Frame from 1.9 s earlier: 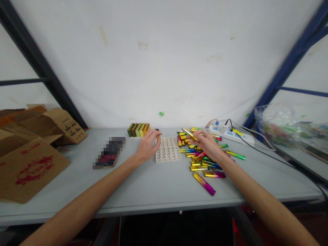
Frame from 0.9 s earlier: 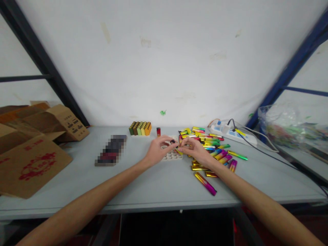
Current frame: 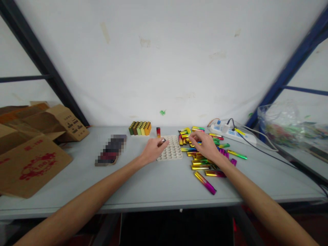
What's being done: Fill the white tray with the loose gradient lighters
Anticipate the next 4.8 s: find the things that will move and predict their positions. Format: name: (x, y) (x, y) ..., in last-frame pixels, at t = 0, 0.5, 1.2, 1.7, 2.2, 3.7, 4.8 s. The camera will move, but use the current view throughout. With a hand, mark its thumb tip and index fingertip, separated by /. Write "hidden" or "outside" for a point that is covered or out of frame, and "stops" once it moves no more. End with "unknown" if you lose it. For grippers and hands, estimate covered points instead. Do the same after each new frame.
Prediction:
silver-gold gradient lighter: (161, 142) (160, 138) (154, 133) (155, 134) (156, 133) stops
left hand: (168, 141)/(160, 148) (166, 138)/(163, 140) (159, 132)/(156, 131) (161, 133)/(158, 131) (160, 132)/(155, 131) (161, 134)/(159, 129) (169, 142)/(169, 142)

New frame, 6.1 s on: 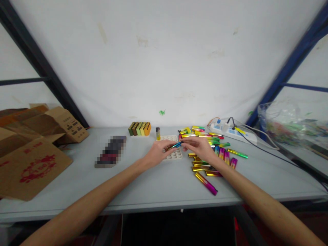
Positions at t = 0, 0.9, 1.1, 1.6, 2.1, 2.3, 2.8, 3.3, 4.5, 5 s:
blue-gold gradient lighter: (175, 146) (169, 142) (168, 141) (167, 140) (164, 137) (161, 134) (157, 135) (155, 137) (153, 133) (156, 134)
magenta-gold gradient lighter: (207, 184) (207, 184) (207, 184) (205, 169) (193, 159) (191, 156) (190, 161) stops
left hand: (176, 149)/(178, 145) (170, 144)/(172, 141) (169, 143)/(171, 140) (168, 142)/(171, 139) (167, 140)/(167, 137) (166, 136)/(164, 133) (160, 129)/(160, 132) (158, 131)/(155, 140) (157, 133)/(159, 130) (158, 134)/(160, 131)
right hand: (182, 145)/(180, 142) (191, 157)/(189, 152) (197, 176)/(190, 160) (200, 171)/(195, 151) (193, 162)/(190, 158) (190, 158)/(190, 154) (185, 150)/(189, 150) stops

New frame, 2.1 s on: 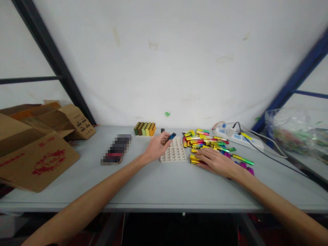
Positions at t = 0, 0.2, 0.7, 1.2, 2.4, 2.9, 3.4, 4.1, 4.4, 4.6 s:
blue-gold gradient lighter: (170, 138) (167, 135) (163, 136) (161, 138) (159, 133) (162, 135) stops
left hand: (172, 141)/(172, 138) (171, 138)/(169, 134) (166, 130)/(166, 133) (164, 132)/(161, 141) (162, 133)/(164, 131) (163, 135)/(166, 132) (164, 135)/(165, 133) (162, 135)/(165, 133) (164, 135)/(165, 129) (168, 134)/(166, 137)
right hand: (198, 165)/(194, 160) (195, 160)/(194, 157) (190, 153)/(193, 152) (190, 151)/(194, 151) (191, 153)/(194, 152) (191, 153)/(195, 152) (190, 153)/(194, 153) (191, 152)/(193, 151) (193, 147)/(190, 144) (193, 146)/(191, 142)

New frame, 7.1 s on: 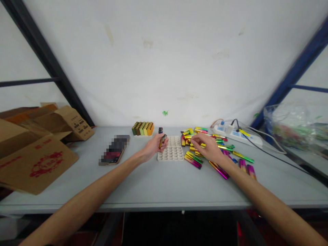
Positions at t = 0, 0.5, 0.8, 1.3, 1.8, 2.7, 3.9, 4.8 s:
dark gray-gold gradient lighter: (163, 141) (159, 138) (158, 135) (160, 137) (160, 138) (161, 138) (160, 135) hidden
green-gold gradient lighter: (194, 157) (194, 157) (194, 157) (194, 157) (194, 157) (195, 154) (181, 145) (164, 140)
left hand: (166, 135)/(164, 144) (163, 128)/(163, 133) (161, 130)/(160, 131) (164, 137)/(163, 134) (164, 139)/(164, 135) (161, 133)/(162, 131) (179, 149)/(179, 146) (165, 130)/(168, 143)
right hand: (192, 141)/(191, 142) (192, 143)/(190, 144) (191, 144)/(190, 145) (191, 144)/(190, 145) (191, 145)/(190, 146) (191, 156)/(193, 155) (188, 148)/(187, 144) (193, 143)/(190, 144)

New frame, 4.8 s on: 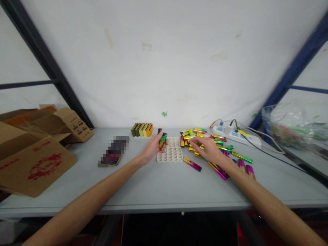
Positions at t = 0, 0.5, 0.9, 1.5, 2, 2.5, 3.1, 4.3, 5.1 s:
magenta-gold gradient lighter: (192, 164) (192, 164) (192, 164) (192, 164) (192, 164) (192, 164) (191, 148) (178, 148) (164, 143)
left hand: (165, 131)/(167, 144) (162, 134)/(161, 143) (160, 128)/(164, 139) (162, 137)/(161, 135) (162, 140)/(163, 137) (161, 139)/(163, 137) (161, 136)/(163, 134) (180, 153)/(181, 151) (169, 136)/(168, 145)
right hand: (192, 144)/(190, 144) (191, 145)/(189, 147) (191, 145)/(188, 147) (191, 147)/(189, 148) (191, 147)/(189, 148) (189, 151)/(189, 151) (188, 151)/(190, 151) (187, 149)/(185, 145) (188, 146)/(186, 147)

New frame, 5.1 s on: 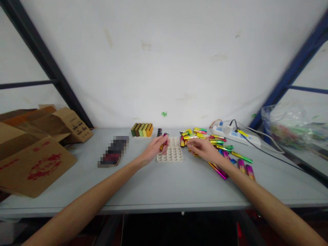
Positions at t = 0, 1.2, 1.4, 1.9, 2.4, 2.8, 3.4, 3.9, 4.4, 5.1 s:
magenta-gold gradient lighter: (164, 143) (160, 139) (155, 135) (155, 136) (156, 140) (158, 142) stops
magenta-gold gradient lighter: hidden hidden hidden hidden hidden hidden hidden hidden (194, 148) (183, 142)
left hand: (169, 136)/(167, 145) (168, 137)/(162, 145) (163, 131)/(162, 136) (161, 132)/(158, 133) (166, 139)/(154, 142) (168, 140)/(155, 143) (168, 140)/(155, 141) (161, 136)/(155, 143) (168, 142)/(161, 150) (178, 152)/(175, 144)
right hand: (188, 146)/(186, 147) (189, 149)/(186, 149) (190, 148)/(186, 148) (190, 149)/(187, 149) (190, 149)/(186, 150) (189, 149)/(186, 150) (190, 148)/(188, 149) (191, 151)/(191, 148) (191, 150)/(192, 150) (191, 143)/(192, 141)

